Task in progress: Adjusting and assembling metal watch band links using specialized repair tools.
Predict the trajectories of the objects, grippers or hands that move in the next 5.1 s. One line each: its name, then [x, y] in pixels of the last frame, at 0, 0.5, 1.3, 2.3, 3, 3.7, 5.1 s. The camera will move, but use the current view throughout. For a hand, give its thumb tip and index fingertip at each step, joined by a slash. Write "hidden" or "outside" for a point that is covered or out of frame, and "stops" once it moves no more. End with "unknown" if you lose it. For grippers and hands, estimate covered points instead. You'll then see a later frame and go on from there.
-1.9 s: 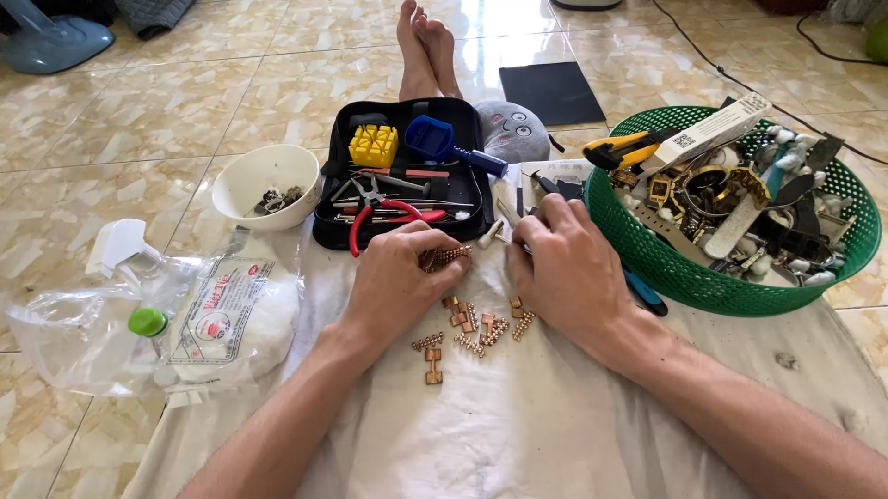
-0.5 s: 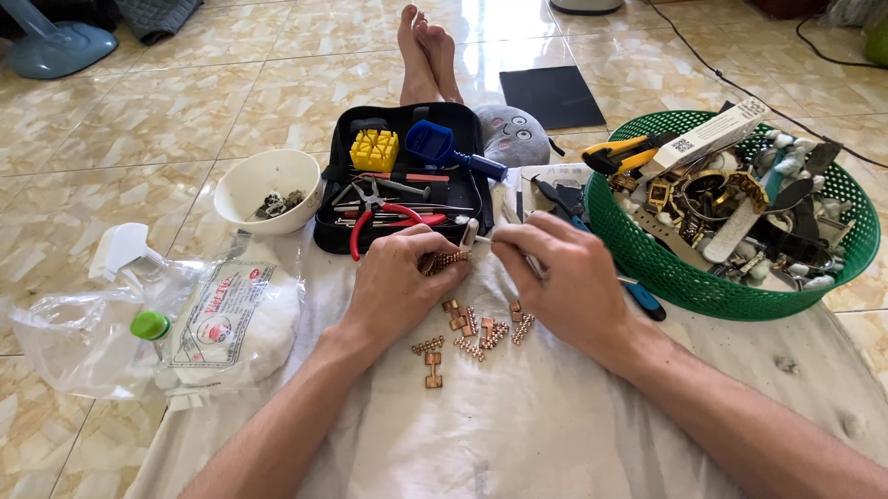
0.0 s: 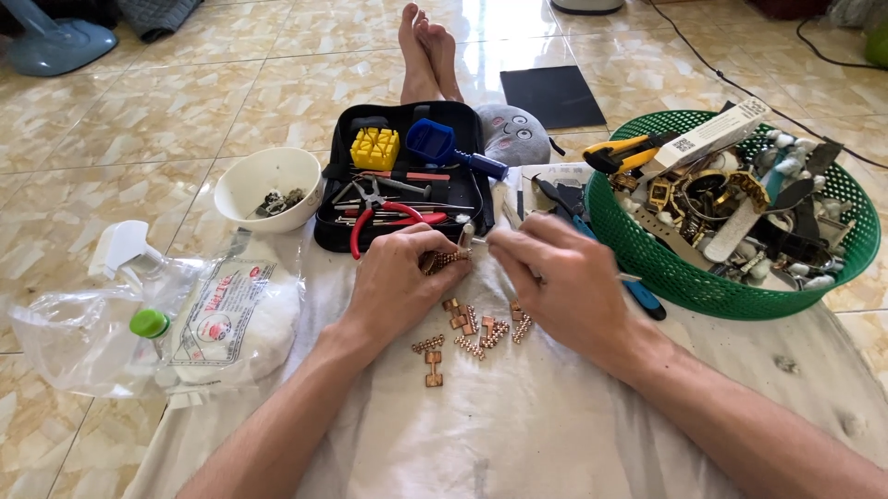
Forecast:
rose gold metal watch: [444, 259] [444, 262] [446, 259] [446, 260] [444, 262] [444, 262] [429, 242]
small watchmaker's hammer: [480, 240] [482, 239] [486, 231] [483, 236] [481, 240] [479, 241] [501, 246]
left hand: [464, 269]/[464, 255] [464, 271]/[464, 259] [461, 271]/[461, 259] [464, 272]/[462, 260] [464, 274]/[459, 259] [463, 275]/[459, 261] [432, 230]/[446, 222]

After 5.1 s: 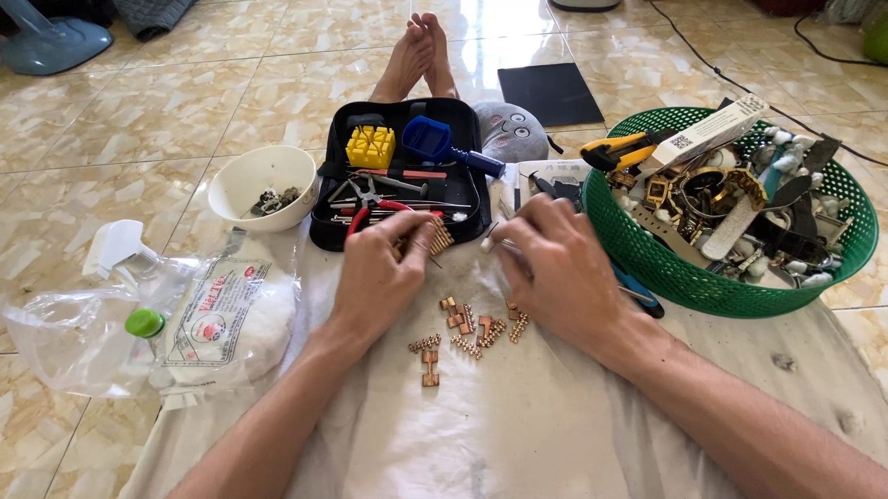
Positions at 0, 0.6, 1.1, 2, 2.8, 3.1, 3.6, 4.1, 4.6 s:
rose gold metal watch: [427, 240] [431, 235] [433, 232] [439, 250] [446, 257] [447, 257] [435, 248] [440, 256] [442, 260]
small watchmaker's hammer: [499, 244] hidden hidden [556, 272] stops
beaded rose gold band link: [425, 342] [425, 342] [425, 342] [425, 342] [425, 342] [415, 345] [487, 240] [474, 251] [472, 255]
left hand: [430, 228]/[444, 220] [406, 209]/[402, 200] [394, 216]/[386, 191] [454, 258]/[458, 241] [465, 260]/[465, 251] [464, 262]/[466, 251] [454, 254]/[461, 240] [463, 264]/[465, 249] [468, 267]/[468, 254]
right hand: [499, 249]/[496, 244] [463, 289]/[460, 253] [482, 260]/[481, 250] [489, 293]/[488, 291] [430, 348]/[441, 335] [424, 348]/[431, 338] [496, 244]/[474, 229] [489, 261]/[486, 253] [484, 265]/[481, 261]

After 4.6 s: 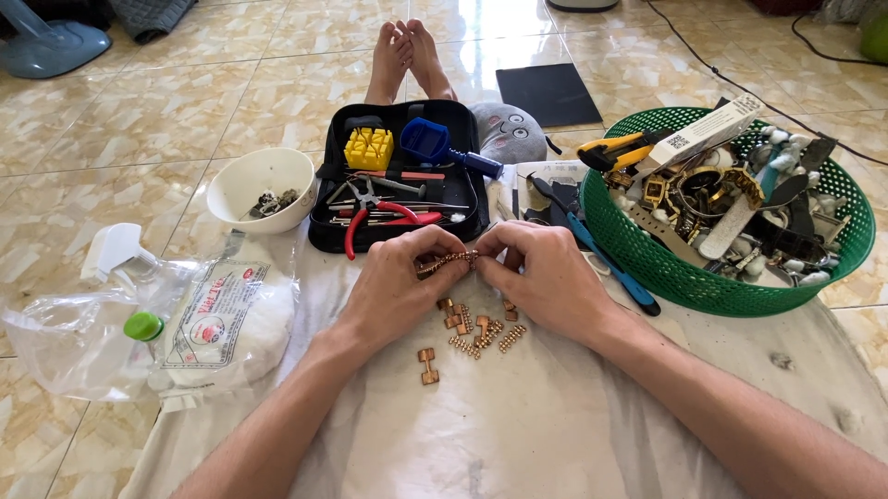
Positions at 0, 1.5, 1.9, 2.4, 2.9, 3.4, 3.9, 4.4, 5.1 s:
rose gold metal watch: [441, 261] [411, 230] [439, 262] stops
left hand: [467, 268]/[467, 254] [425, 235]/[420, 227] [462, 272]/[460, 259] stops
right hand: [484, 265]/[481, 262] [452, 250]/[450, 251] [490, 268]/[482, 256] [492, 259]/[470, 243] [489, 253]/[477, 203] [485, 251]/[469, 230] [484, 257]/[469, 246] [480, 252]/[472, 238] [478, 249]/[471, 237]

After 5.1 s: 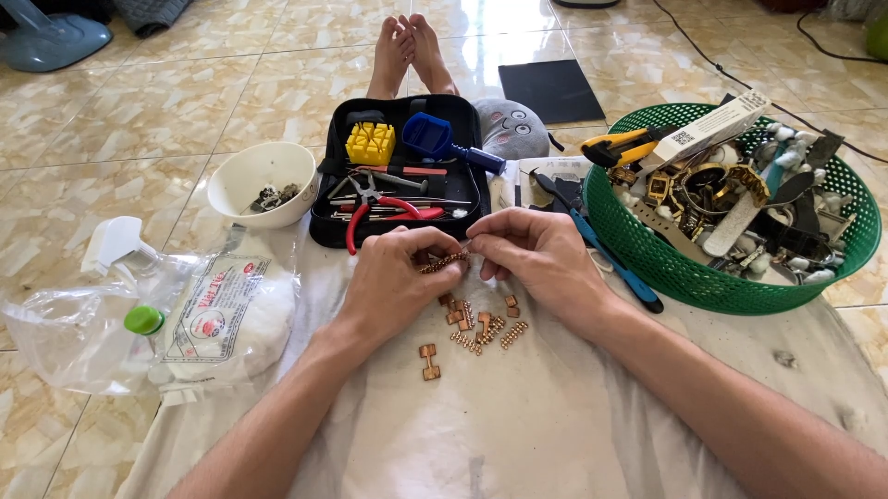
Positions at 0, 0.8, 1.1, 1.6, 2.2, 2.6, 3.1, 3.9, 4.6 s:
right hand: [479, 245]/[472, 234] [480, 250]/[481, 219] [475, 249]/[476, 224] [475, 247]/[474, 224] [478, 249]/[488, 228] [476, 245]/[471, 221] [467, 247]/[462, 224] [478, 248]/[460, 226] [503, 229]/[486, 217]

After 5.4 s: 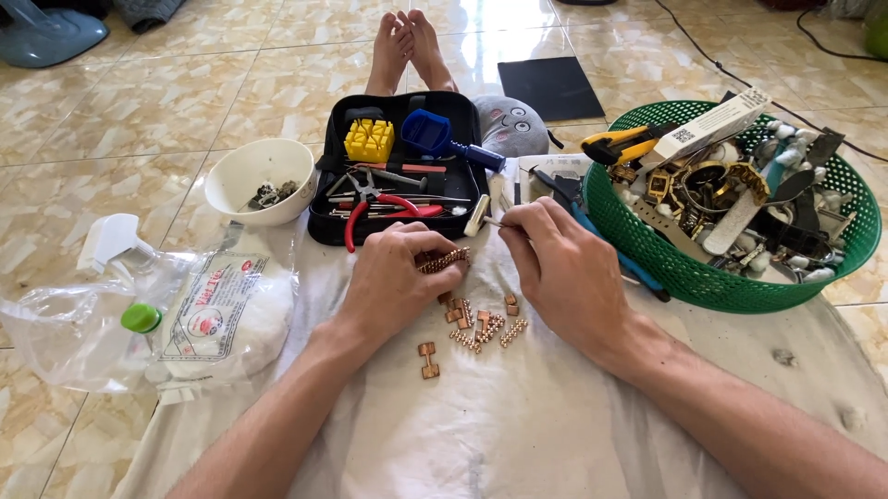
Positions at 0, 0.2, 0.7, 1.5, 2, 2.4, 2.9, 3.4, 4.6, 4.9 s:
rose gold metal watch: [443, 261] [441, 260] [442, 261] [445, 260] [442, 260] [442, 260] [438, 261] [430, 235] [446, 248] [447, 256]
small watchmaker's hammer: [493, 222] [479, 229] [471, 239] [479, 230] [477, 227] [489, 220] [619, 286] stops
left hand: [464, 269]/[460, 254] [463, 269]/[457, 255] [467, 269]/[458, 256] [464, 269]/[460, 258] [462, 267]/[458, 256] [461, 268]/[457, 257] [458, 261]/[460, 254] [462, 238]/[455, 225] [413, 218]/[424, 211] [473, 270]/[470, 246]
right hand: [506, 232]/[505, 229] [494, 233]/[489, 232] [488, 239]/[478, 240] [500, 230]/[487, 230] [498, 230]/[485, 230] [504, 225]/[496, 224] [472, 262]/[468, 249] [475, 262]/[470, 246] [480, 250]/[463, 238] [482, 254]/[467, 234]

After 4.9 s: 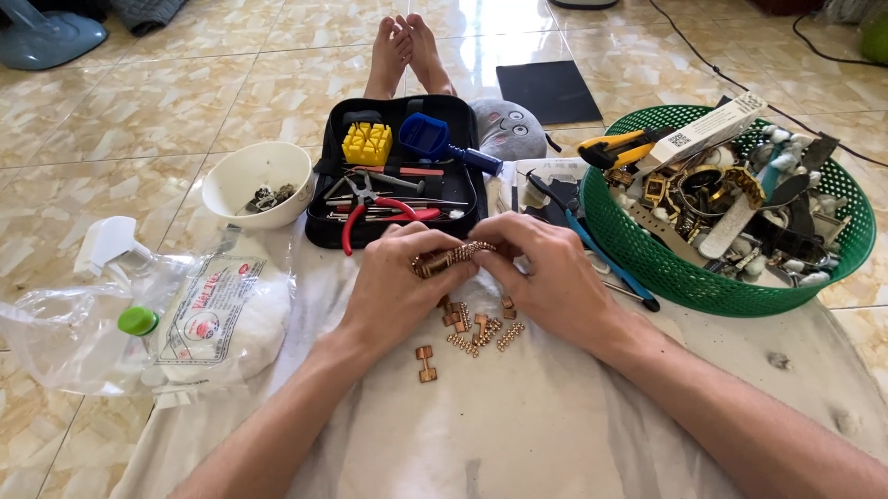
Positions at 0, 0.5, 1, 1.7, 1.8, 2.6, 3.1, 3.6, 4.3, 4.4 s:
beaded rose gold band link: [462, 344] [462, 343] [476, 261] [474, 247] [473, 254] [471, 260] hidden hidden hidden hidden
left hand: [473, 272]/[469, 248] [457, 258]/[454, 250] [449, 255]/[458, 237] [461, 272]/[462, 252] [461, 273]/[463, 253] [466, 276]/[468, 261] [466, 277]/[470, 264] [462, 276]/[468, 264] [466, 284]/[461, 267] [466, 283]/[462, 267]
right hand: [482, 256]/[466, 236] [468, 355]/[449, 341] [483, 268]/[476, 247] [482, 262]/[480, 251] [480, 269]/[479, 257] [481, 270]/[477, 262] [493, 265]/[482, 255] [509, 250]/[498, 250] [464, 243]/[455, 234] [457, 241]/[458, 233]

